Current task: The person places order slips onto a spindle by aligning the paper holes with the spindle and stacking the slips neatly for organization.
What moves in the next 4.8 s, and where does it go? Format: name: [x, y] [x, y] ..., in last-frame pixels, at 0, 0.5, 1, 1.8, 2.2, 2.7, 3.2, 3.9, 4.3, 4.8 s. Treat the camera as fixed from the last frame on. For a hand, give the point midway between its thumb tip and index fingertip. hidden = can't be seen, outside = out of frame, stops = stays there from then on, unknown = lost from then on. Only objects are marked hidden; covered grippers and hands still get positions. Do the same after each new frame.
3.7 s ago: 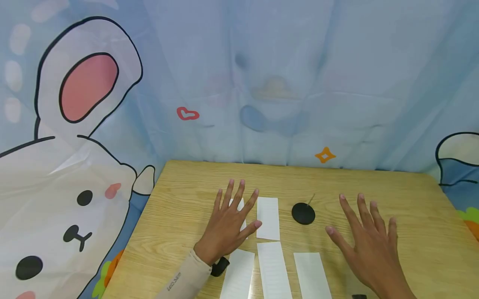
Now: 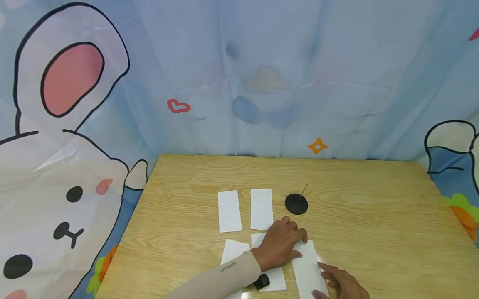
white lined order slip: [309, 270] [311, 274] [309, 269] [312, 259] [314, 252] [319, 242] [319, 232] [321, 217] [322, 207] [323, 196]
left hand: [314, 246] [315, 248] [313, 250] [313, 240] [310, 234] [308, 230] [309, 225] [310, 215] [310, 207] [311, 197]
right hand: [325, 274] [325, 275] [325, 280] [325, 280] [332, 269] [349, 253] [350, 237] [354, 220] [354, 212] [354, 200]

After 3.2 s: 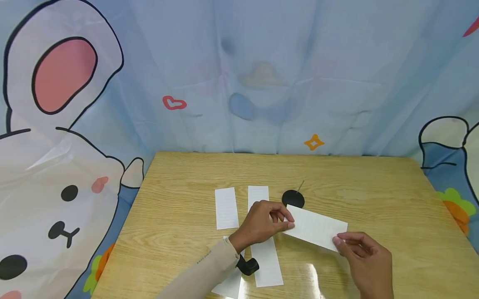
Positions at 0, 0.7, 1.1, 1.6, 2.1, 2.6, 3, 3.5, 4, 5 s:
white lined order slip: [315, 228] [317, 214] [317, 205] [317, 193] [319, 184] [321, 177] [322, 175] [321, 174] [320, 177] [317, 179]
left hand: [305, 221] [306, 211] [306, 203] [307, 193] [309, 184] [313, 177] [313, 175] [313, 173] [312, 175] [310, 177]
right hand: [345, 233] [349, 216] [349, 208] [350, 196] [351, 187] [353, 179] [353, 178] [352, 177] [349, 179] [346, 183]

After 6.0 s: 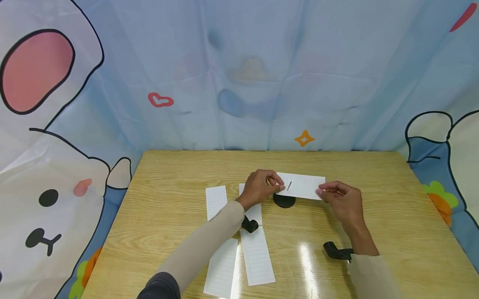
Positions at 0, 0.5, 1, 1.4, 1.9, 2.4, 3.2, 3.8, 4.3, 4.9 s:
white lined order slip: [300, 186] [299, 189] [297, 193] stops
left hand: [295, 185] [295, 188] [293, 191] [293, 193] [292, 193] [292, 194] [290, 196] [286, 202] [284, 209] [275, 219]
right hand: [329, 187] [326, 190] [324, 193] [323, 194] [322, 196] [323, 197] [322, 198] [308, 212] [294, 231] [280, 250]

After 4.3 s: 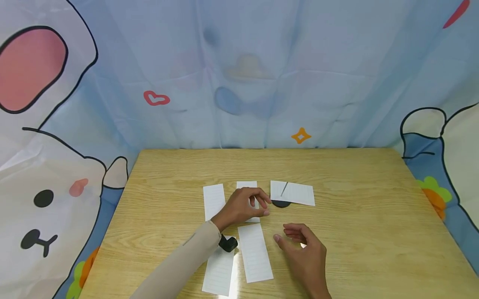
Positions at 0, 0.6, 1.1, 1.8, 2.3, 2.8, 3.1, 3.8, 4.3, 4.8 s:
white lined order slip: [255, 252] [255, 252] [255, 252] [255, 252] [255, 252] [255, 252] [256, 251] [257, 252] [261, 248] [269, 244]
white lined order slip: [247, 186] [247, 186] [247, 186] [252, 198] [254, 198] [260, 201] stops
left hand: [282, 206] [273, 217] [267, 222] [266, 226] [269, 228] [270, 228] [270, 227] [268, 230] [269, 225] [269, 225]
right hand: [291, 228] [278, 247] [274, 258] [275, 260] [275, 260] [276, 260] [275, 260] [275, 260] [277, 258] [289, 250]

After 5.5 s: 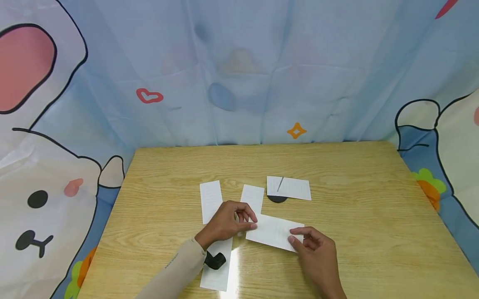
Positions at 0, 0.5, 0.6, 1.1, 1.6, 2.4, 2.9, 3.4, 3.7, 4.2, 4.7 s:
white lined order slip: [275, 233] [279, 229] [280, 226] [283, 220] [287, 214] [291, 203] [292, 198] [293, 191] [295, 186] [298, 181] [297, 178]
left hand: [269, 222] [272, 219] [273, 218] [276, 213] [278, 208] [281, 198] [283, 193] [284, 187] [285, 184] [287, 179] [287, 175]
right hand: [301, 232] [305, 227] [306, 225] [310, 218] [313, 211] [317, 201] [319, 196] [320, 189] [322, 185] [325, 181] [323, 177]

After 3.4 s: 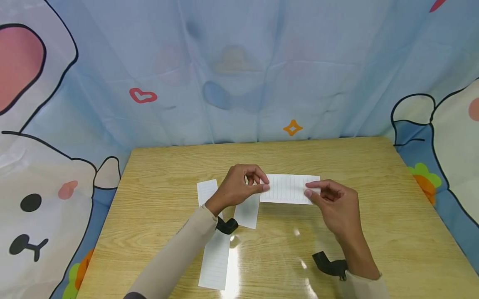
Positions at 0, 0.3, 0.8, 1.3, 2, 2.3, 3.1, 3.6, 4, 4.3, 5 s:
white lined order slip: [290, 189] [292, 184] [294, 179] [293, 175] [293, 170] [294, 167] [294, 167] [294, 169] [293, 169] [292, 168] [290, 172]
left hand: [281, 185] [281, 181] [283, 177] [283, 173] [284, 168] [285, 166] [287, 165] [288, 166] [288, 166] [287, 165] [285, 170]
right hand: [316, 187] [318, 182] [321, 178] [319, 174] [319, 168] [320, 166] [320, 165] [320, 169] [319, 169] [318, 168] [315, 171]

